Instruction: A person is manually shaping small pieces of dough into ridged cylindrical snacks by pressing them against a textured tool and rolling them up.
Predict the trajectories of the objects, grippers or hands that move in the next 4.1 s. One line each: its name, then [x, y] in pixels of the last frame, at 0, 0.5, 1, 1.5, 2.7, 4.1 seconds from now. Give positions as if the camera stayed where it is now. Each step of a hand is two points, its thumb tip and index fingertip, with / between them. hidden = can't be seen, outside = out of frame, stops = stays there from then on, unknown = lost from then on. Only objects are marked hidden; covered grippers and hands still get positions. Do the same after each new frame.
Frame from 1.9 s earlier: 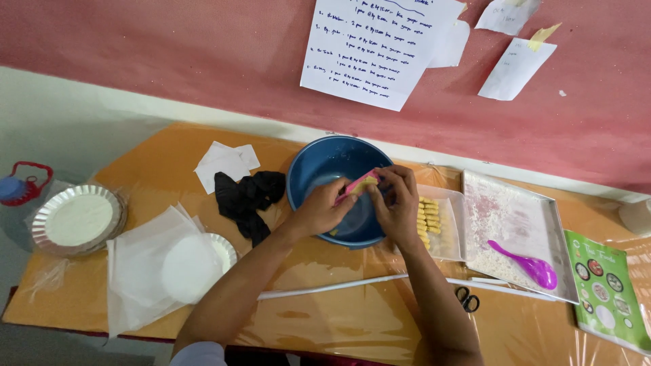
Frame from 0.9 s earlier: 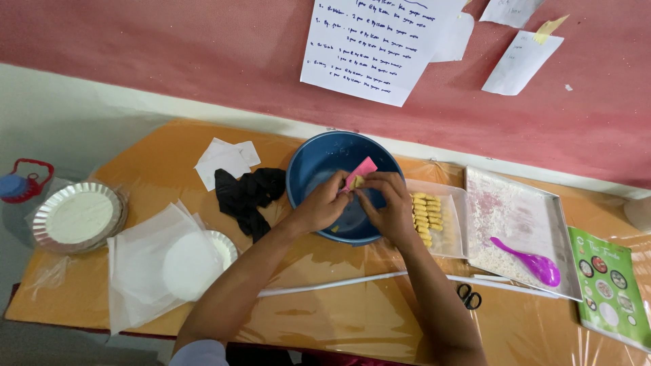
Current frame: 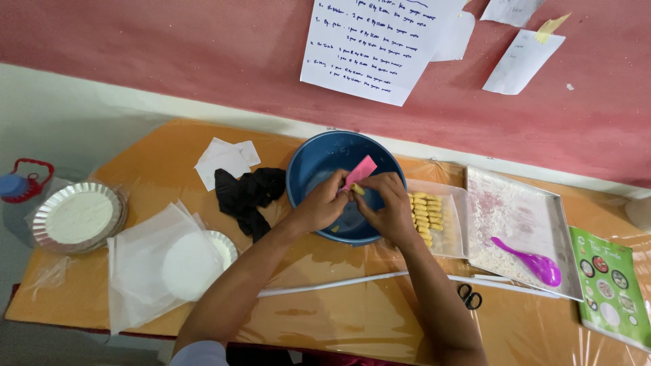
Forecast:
small yellow dough piece: [357, 189] [369, 183] [371, 183] [379, 188] [364, 189] [358, 187]
left hand: [346, 190]/[355, 181] [347, 192]/[355, 182] [347, 194]/[356, 184] [345, 190]/[354, 183] [349, 196]/[358, 186] [358, 181]/[356, 198]
right hand: [354, 193]/[357, 184] [364, 186]/[367, 182] [366, 185]/[373, 181] [363, 186]/[366, 179] [355, 193]/[362, 184] [362, 190]/[375, 163]

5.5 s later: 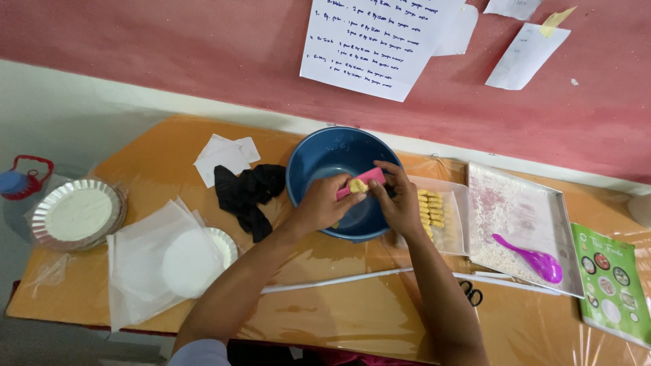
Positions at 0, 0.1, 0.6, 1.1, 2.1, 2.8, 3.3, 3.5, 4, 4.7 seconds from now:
pink ridged shaping paddle: [363, 182] [363, 182] [366, 181] [376, 186] [372, 184] stops
left hand: [365, 193]/[357, 193] [364, 193]/[354, 193] [367, 193]/[360, 192] [364, 195]/[363, 206] [364, 194]/[357, 202] stops
right hand: [372, 181]/[375, 163] [371, 182]/[374, 163] [375, 180]/[377, 161] [366, 192]/[377, 171] [368, 185]/[374, 182] [376, 182]/[374, 184] [375, 181]/[374, 187] [378, 181]/[374, 187] [375, 186]/[373, 186] [377, 186]/[369, 184]

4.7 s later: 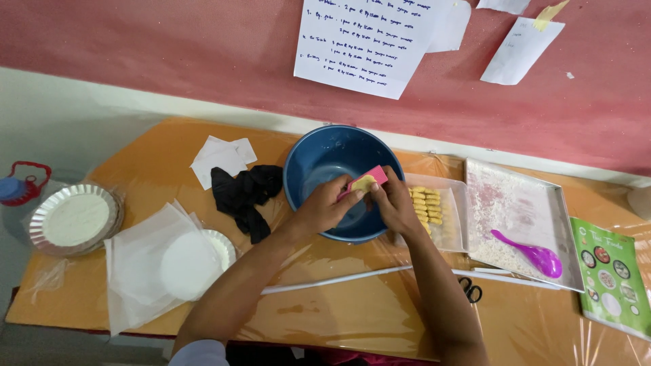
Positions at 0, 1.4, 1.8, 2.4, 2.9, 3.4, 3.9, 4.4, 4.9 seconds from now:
pink ridged shaping paddle: [367, 181] [376, 185] [375, 174] [373, 177] [370, 177] [366, 174] [361, 163] [375, 169] [355, 169]
small yellow dough piece: [363, 184] [375, 187] [374, 179] [374, 178] [370, 179] [366, 177] [358, 166] [376, 170] [358, 172]
left hand: [362, 193]/[356, 196] [360, 204]/[362, 201] [359, 195]/[360, 191] [360, 198]/[361, 195] [354, 200]/[356, 195] [350, 199]/[350, 191] [351, 180]/[350, 180] [352, 190]/[339, 172] [362, 177]/[353, 154]
right hand: [373, 183]/[366, 182] [365, 189]/[370, 189] [362, 183]/[365, 171] [365, 181]/[366, 176] [360, 185]/[366, 175] [357, 186]/[388, 160] [359, 186]/[357, 187] [370, 174]/[363, 173] [364, 178]/[357, 182]

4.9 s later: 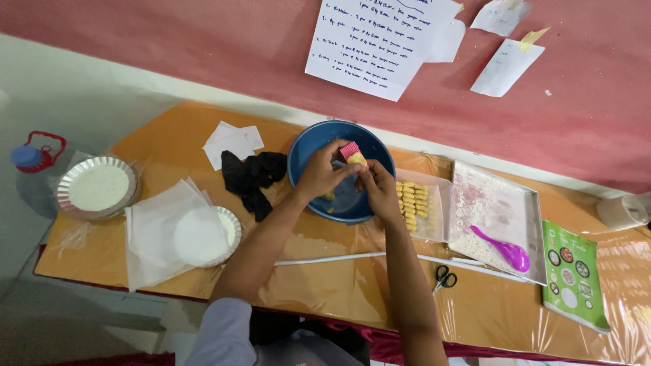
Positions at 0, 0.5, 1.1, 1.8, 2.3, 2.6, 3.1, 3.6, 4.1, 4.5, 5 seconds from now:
small yellow dough piece: [357, 161] [355, 166] [352, 168] [353, 169] [350, 170] [351, 171] [352, 171] [351, 172] [352, 166] stops
left hand: [361, 165]/[354, 145] [358, 165]/[351, 160] [358, 168]/[351, 160] [354, 161]/[351, 158] [349, 159]/[350, 156] [351, 160]/[351, 157] [351, 162]/[353, 157] [353, 163]/[353, 161] [357, 167]/[354, 159] [347, 155]/[348, 162] [354, 165]/[351, 164]

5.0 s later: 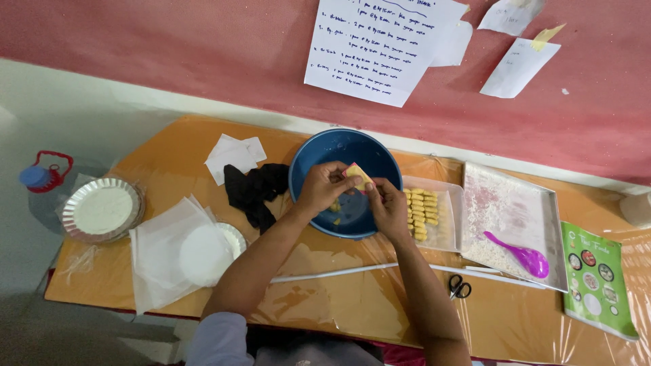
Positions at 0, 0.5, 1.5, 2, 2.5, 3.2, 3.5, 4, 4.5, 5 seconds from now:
pink ridged shaping paddle: [358, 177] [360, 175] [359, 177] [351, 173] [350, 173] [349, 173] [350, 173] [347, 174] stops
small yellow dough piece: [358, 177] [360, 175] [360, 177] [351, 170] [349, 171] stops

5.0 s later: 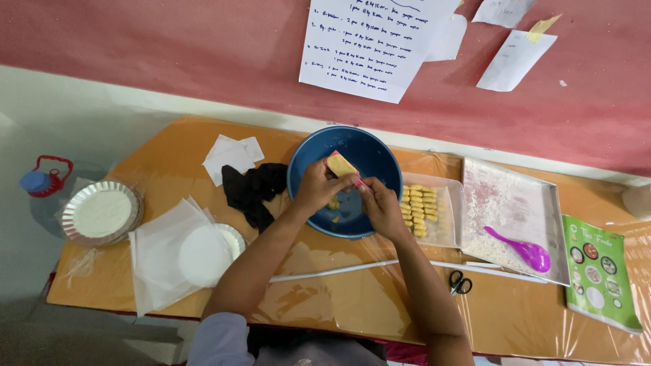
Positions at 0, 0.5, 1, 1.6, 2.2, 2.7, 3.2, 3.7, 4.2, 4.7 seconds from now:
left hand: [358, 176]/[348, 174] [356, 172]/[349, 172] [357, 173]/[350, 173] [355, 173]/[347, 172] [347, 165]/[340, 164] [343, 158]/[339, 155] [335, 155]/[337, 160] [337, 155]/[341, 160] [337, 155]/[343, 162] [370, 189]/[332, 135]

